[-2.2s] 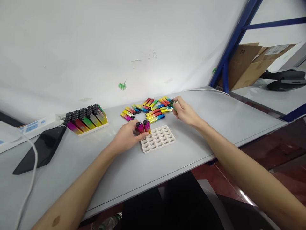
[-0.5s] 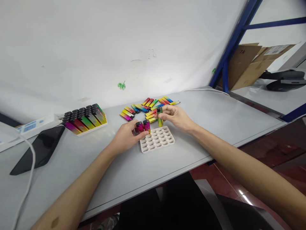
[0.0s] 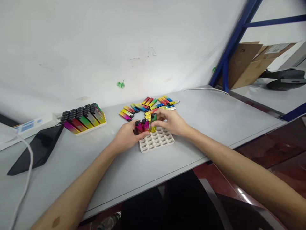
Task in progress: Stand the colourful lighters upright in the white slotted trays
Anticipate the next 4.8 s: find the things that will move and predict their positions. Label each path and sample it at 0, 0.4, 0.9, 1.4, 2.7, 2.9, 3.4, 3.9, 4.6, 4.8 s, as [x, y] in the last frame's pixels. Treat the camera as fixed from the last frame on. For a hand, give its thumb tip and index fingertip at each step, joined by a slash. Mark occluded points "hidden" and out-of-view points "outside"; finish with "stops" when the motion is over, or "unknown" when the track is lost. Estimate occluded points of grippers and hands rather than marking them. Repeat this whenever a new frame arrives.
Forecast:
silver and yellow lighter: [169, 108] [169, 108] [169, 108] [169, 111] [174, 109] [171, 113] [170, 112] [171, 112] [161, 118] [159, 121]
left hand: [150, 132]/[142, 132] [150, 133]/[142, 132] [147, 132]/[136, 134] [146, 139]/[137, 136] stops
right hand: [150, 125]/[153, 120] [152, 119]/[157, 123] [171, 113]/[171, 108] [174, 115]/[174, 113] [171, 96]/[165, 107] [164, 102]/[167, 108] [167, 104]/[167, 113] [167, 103]/[166, 112] [158, 115]/[160, 115] [156, 120]/[159, 115]

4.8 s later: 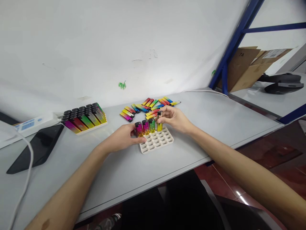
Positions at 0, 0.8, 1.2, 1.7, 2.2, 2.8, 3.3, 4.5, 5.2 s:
blue and yellow lighter: hidden [167, 108] [165, 108] [172, 111] [173, 111] [173, 111] [172, 111] [164, 121] [164, 122]
right hand: [157, 121]/[159, 115] [158, 116]/[159, 121] [162, 119]/[161, 115] [168, 101]/[172, 105] [170, 102]/[171, 114] [170, 103]/[169, 114] [169, 104]/[166, 112] [162, 121]/[159, 119] [180, 108]/[176, 101]

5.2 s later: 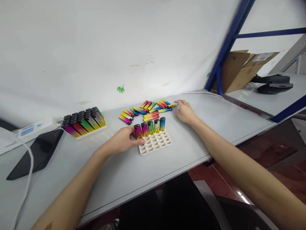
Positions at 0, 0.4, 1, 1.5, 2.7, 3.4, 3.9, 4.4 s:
white slotted tray: [155, 142] [155, 143] [154, 143] [155, 143] [155, 143] [156, 143] [155, 143] [149, 147]
silver and yellow lighter: [173, 105] [171, 108] [169, 111] [179, 109] [176, 109] [174, 113] [162, 120] [141, 134]
right hand: [178, 110]/[174, 103] [176, 110]/[175, 107] [173, 113]/[174, 114] [176, 99]/[176, 100] [174, 100]/[174, 110] [172, 102]/[167, 112] [155, 119]/[158, 114] [141, 138]/[139, 130]

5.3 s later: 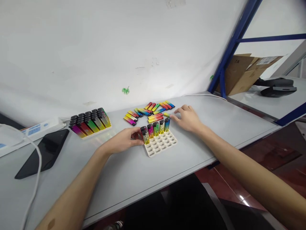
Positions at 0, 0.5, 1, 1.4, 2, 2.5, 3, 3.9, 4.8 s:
blue and yellow lighter: [170, 116] [190, 107] [183, 111] [183, 113] [181, 114] [175, 117] [152, 133] stops
right hand: [172, 114]/[174, 113] [184, 103]/[187, 106] [179, 103]/[182, 111] [181, 107]/[183, 115] [180, 107]/[180, 116] [174, 112]/[175, 113] [157, 133]/[153, 129] [160, 111]/[156, 112] [166, 122]/[165, 119]

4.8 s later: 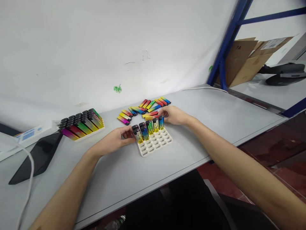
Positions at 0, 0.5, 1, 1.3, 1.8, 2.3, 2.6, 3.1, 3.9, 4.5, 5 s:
red and yellow lighter: [153, 117] [167, 110] [171, 106] [170, 105] [168, 106] [166, 108] [170, 116] [152, 131] stops
magenta and yellow lighter: [124, 120] [124, 120] [124, 120] [124, 120] [125, 121] [125, 124] [124, 127] [128, 126] [123, 119] [154, 87] [170, 105]
silver and yellow lighter: [126, 117] [126, 117] [126, 117] [126, 117] [126, 117] [126, 117] [126, 117] [126, 117] [125, 117] [125, 118] [128, 125]
left hand: [138, 139]/[137, 138] [130, 128]/[130, 127] [131, 130]/[132, 129] [130, 129]/[132, 128] [128, 129]/[127, 121] [128, 128]/[127, 123] [129, 128]/[126, 127] [131, 129]/[128, 126] [128, 121]/[124, 117] [130, 126]/[130, 121] [129, 129]/[131, 124]
right hand: [161, 121]/[160, 117] [161, 100]/[162, 104] [165, 95]/[165, 102] [166, 95]/[166, 105] [165, 97]/[163, 106] [164, 97]/[160, 107] [166, 105]/[171, 109] [151, 131]/[153, 126] [142, 112]/[138, 112] [150, 88]/[154, 92] [168, 94]/[168, 107]

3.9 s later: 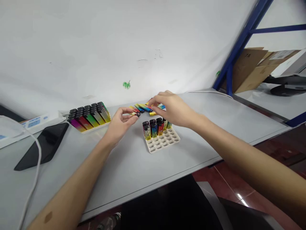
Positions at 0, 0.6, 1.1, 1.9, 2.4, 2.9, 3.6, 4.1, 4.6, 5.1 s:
magenta and yellow lighter: [132, 114] [166, 85] [179, 104] [178, 107] [173, 110] [180, 104] [166, 125] stops
silver and yellow lighter: [133, 113] [133, 114] [134, 121] [131, 122] [130, 121] [131, 121] [131, 121] [133, 119] [134, 111] [179, 100]
left hand: [138, 117]/[133, 112] [138, 121]/[138, 117] [136, 125]/[138, 121] [136, 125]/[133, 116] [135, 125]/[129, 116] [137, 125]/[131, 117] [137, 125]/[131, 117] [139, 122]/[132, 114] [124, 107]/[137, 107] [141, 126]/[141, 121]
right hand: [153, 108]/[150, 108] [162, 86]/[165, 90] [178, 93]/[177, 106] [176, 100]/[178, 110] [171, 101]/[171, 109] [180, 95]/[181, 97] [167, 124]/[166, 118] [171, 111]/[171, 114] [134, 112]/[132, 110] [176, 89]/[176, 99]

